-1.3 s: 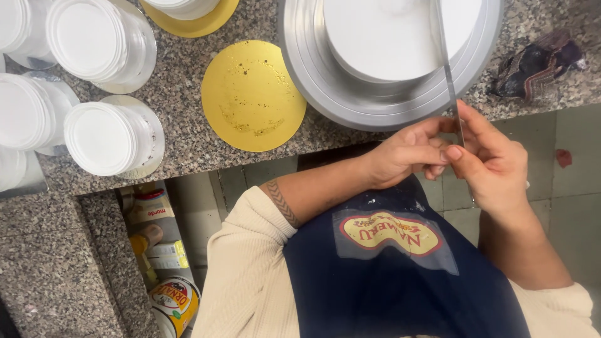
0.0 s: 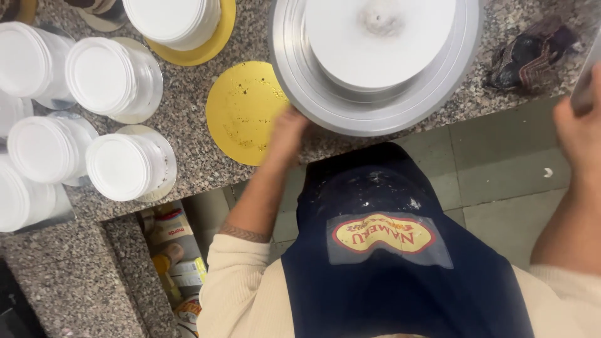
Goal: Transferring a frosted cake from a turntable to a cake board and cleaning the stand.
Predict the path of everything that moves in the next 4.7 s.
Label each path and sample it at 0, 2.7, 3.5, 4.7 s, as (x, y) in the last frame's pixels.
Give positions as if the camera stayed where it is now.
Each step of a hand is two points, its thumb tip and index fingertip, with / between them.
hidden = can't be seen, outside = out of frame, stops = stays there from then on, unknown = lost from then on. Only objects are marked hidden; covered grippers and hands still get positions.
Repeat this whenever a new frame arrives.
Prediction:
long metal icing spatula: (592, 70) hidden (554, 55) (442, 86)
round metal cake turntable: (376, 39) (348, 24) (342, 46) (336, 61)
large white frosted cake: (379, 23) (343, 7) (330, 22) (338, 49)
left hand: (308, 111)/(314, 105) (239, 44)/(254, 31) (346, 151)/(356, 145) (427, 160)/(458, 153)
right hand: (568, 108)/(582, 87) (575, 127)/(561, 124) (526, 130)/(511, 133) (445, 140)/(410, 113)

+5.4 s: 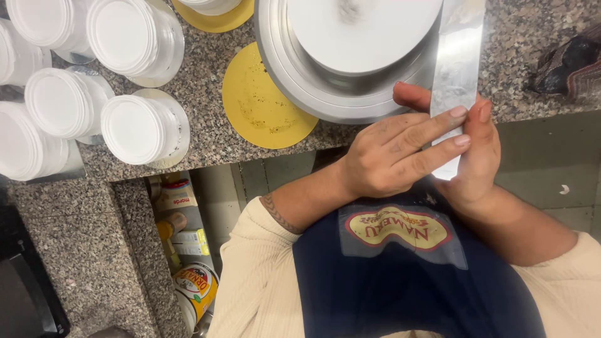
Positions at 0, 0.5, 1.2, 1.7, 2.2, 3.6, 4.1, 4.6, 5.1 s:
long metal icing spatula: (457, 66) (452, 67) (449, 69) (446, 70) (441, 74) (439, 96) (528, 75) (502, 82) (479, 88)
round metal cake turntable: (360, 30) (360, 30) (360, 30) (360, 30) (360, 30) (360, 30) (360, 30) (370, 4) (362, 44)
large white frosted cake: (363, 14) (363, 14) (363, 14) (363, 14) (363, 14) (363, 14) (363, 14) outside (360, 33)
left hand: (438, 145)/(467, 133) (441, 143)/(464, 131) (439, 141)/(462, 131) (435, 143)/(457, 131) (427, 146)/(452, 134) (436, 173)/(457, 163) (438, 178)/(474, 163) (341, 103)/(358, 121) (269, 77)/(290, 71)
right hand: (497, 104)/(425, 86) (491, 102)/(421, 86) (486, 104)/(416, 89) (481, 106)/(412, 93) (476, 110)/(409, 100) (479, 137)/(408, 121) (540, 130)/(503, 108) (591, 134)/(581, 138) (537, 144)/(532, 152)

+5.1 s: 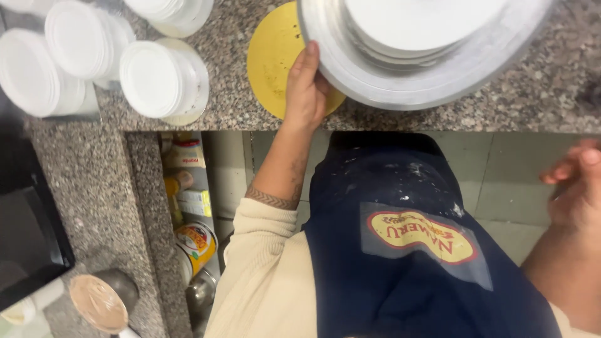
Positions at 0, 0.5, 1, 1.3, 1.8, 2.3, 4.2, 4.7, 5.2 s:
long metal icing spatula: (555, 91) (527, 94) (519, 98) (512, 100) (519, 101) (597, 70) hidden hidden hidden
round metal cake turntable: (423, 21) (416, 19) (419, 20) (420, 21) (417, 19) (417, 20) outside outside outside
large white frosted cake: (423, 8) (412, 4) (408, 2) (406, 2) (407, 2) (412, 5) outside outside outside
left hand: (309, 46)/(332, 42) (327, 84)/(342, 86) (329, 102)/(341, 84) (356, 138)/(370, 116) (359, 122)/(368, 113) (400, 138)/(402, 122) (389, 102)/(393, 85) (293, 14)/(302, 0) (403, 143)/(417, 128)
right hand: (587, 161)/(579, 168) (545, 151)/(530, 109) (532, 151)/(519, 105) (521, 153)/(511, 112) (537, 160)/(521, 118) (573, 123)/(586, 104) unknown

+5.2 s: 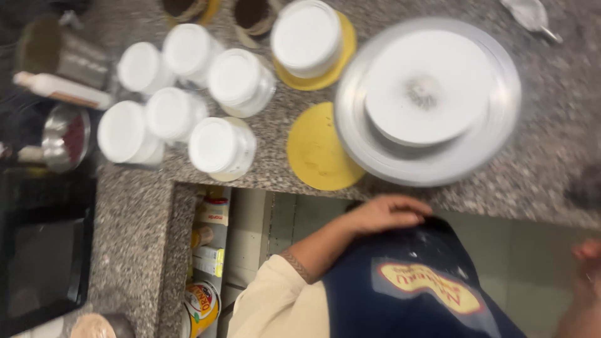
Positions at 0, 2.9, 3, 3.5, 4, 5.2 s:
long metal icing spatula: hidden hidden outside outside (554, 159) (533, 153)
round metal cake turntable: (427, 101) (424, 106) (428, 108) (431, 118) (423, 119) (422, 115)
large white frosted cake: (428, 87) (425, 92) (430, 92) (431, 106) (424, 106) (422, 103)
left hand: (415, 221)/(426, 211) (327, 109)/(347, 106) (336, 108)/(352, 104) (372, 172)/(377, 169) (315, 125)/(327, 121) (408, 207)/(411, 196)

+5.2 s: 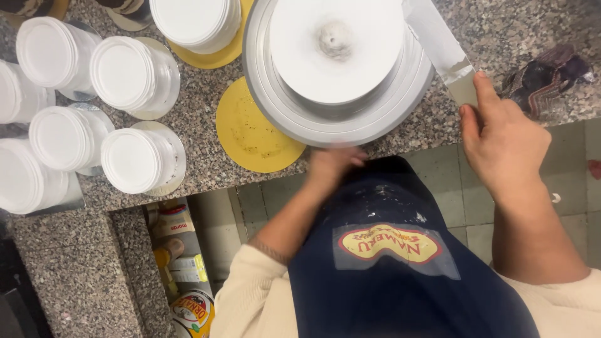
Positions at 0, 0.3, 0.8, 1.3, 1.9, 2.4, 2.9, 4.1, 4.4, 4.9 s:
long metal icing spatula: (454, 68) (451, 74) (444, 79) (445, 81) (468, 92) (536, 103) (523, 101) (503, 115) (506, 155) (527, 162)
round metal cake turntable: (340, 54) (343, 55) (342, 59) (339, 61) (340, 62) (328, 70) (321, 66) (318, 67) (323, 68) (327, 66)
large white frosted cake: (336, 39) (339, 40) (336, 44) (332, 45) (328, 45) (313, 55) (302, 49) (301, 54) (309, 55) (313, 51)
left hand: (354, 159)/(356, 145) (246, 110)/(264, 107) (236, 113)/(247, 110) (238, 111)/(254, 108) (328, 147)/(330, 129) (339, 152)/(340, 139) (318, 153)/(319, 135) (306, 154)/(305, 135) (306, 152)/(308, 132) (317, 149)/(320, 131)
right hand: (464, 108)/(479, 75) (464, 112)/(476, 84) (457, 114)/(470, 86) (459, 116)/(471, 87) (484, 133)/(499, 108) (528, 141)/(527, 130) (506, 140)/(525, 119) (507, 144)/(497, 161) (515, 190)/(508, 208) (526, 206)/(509, 213)

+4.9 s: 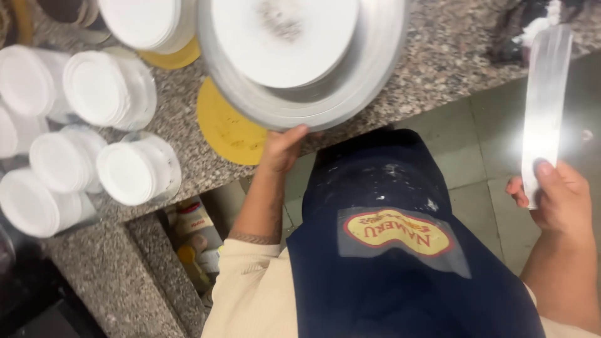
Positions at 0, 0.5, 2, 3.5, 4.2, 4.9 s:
long metal icing spatula: (545, 113) (478, 73) (466, 72) (396, 49) (385, 48) (375, 73)
round metal cake turntable: (302, 36) (311, 33) (299, 33) (340, 33) (340, 32) (338, 26)
large white frosted cake: (284, 21) (295, 20) (281, 16) (339, 23) (344, 23) (324, 25)
left hand: (304, 129)/(306, 108) (225, 81)/(242, 65) (267, 128)/(269, 106) (291, 98)/(305, 86) (309, 108)/(329, 107) (304, 111)/(312, 108)
right hand: (543, 163)/(525, 172) (501, 148)/(477, 146) (499, 130)/(478, 124) (425, 78)/(420, 49) (417, 79)/(414, 96) (401, 89)/(397, 106)

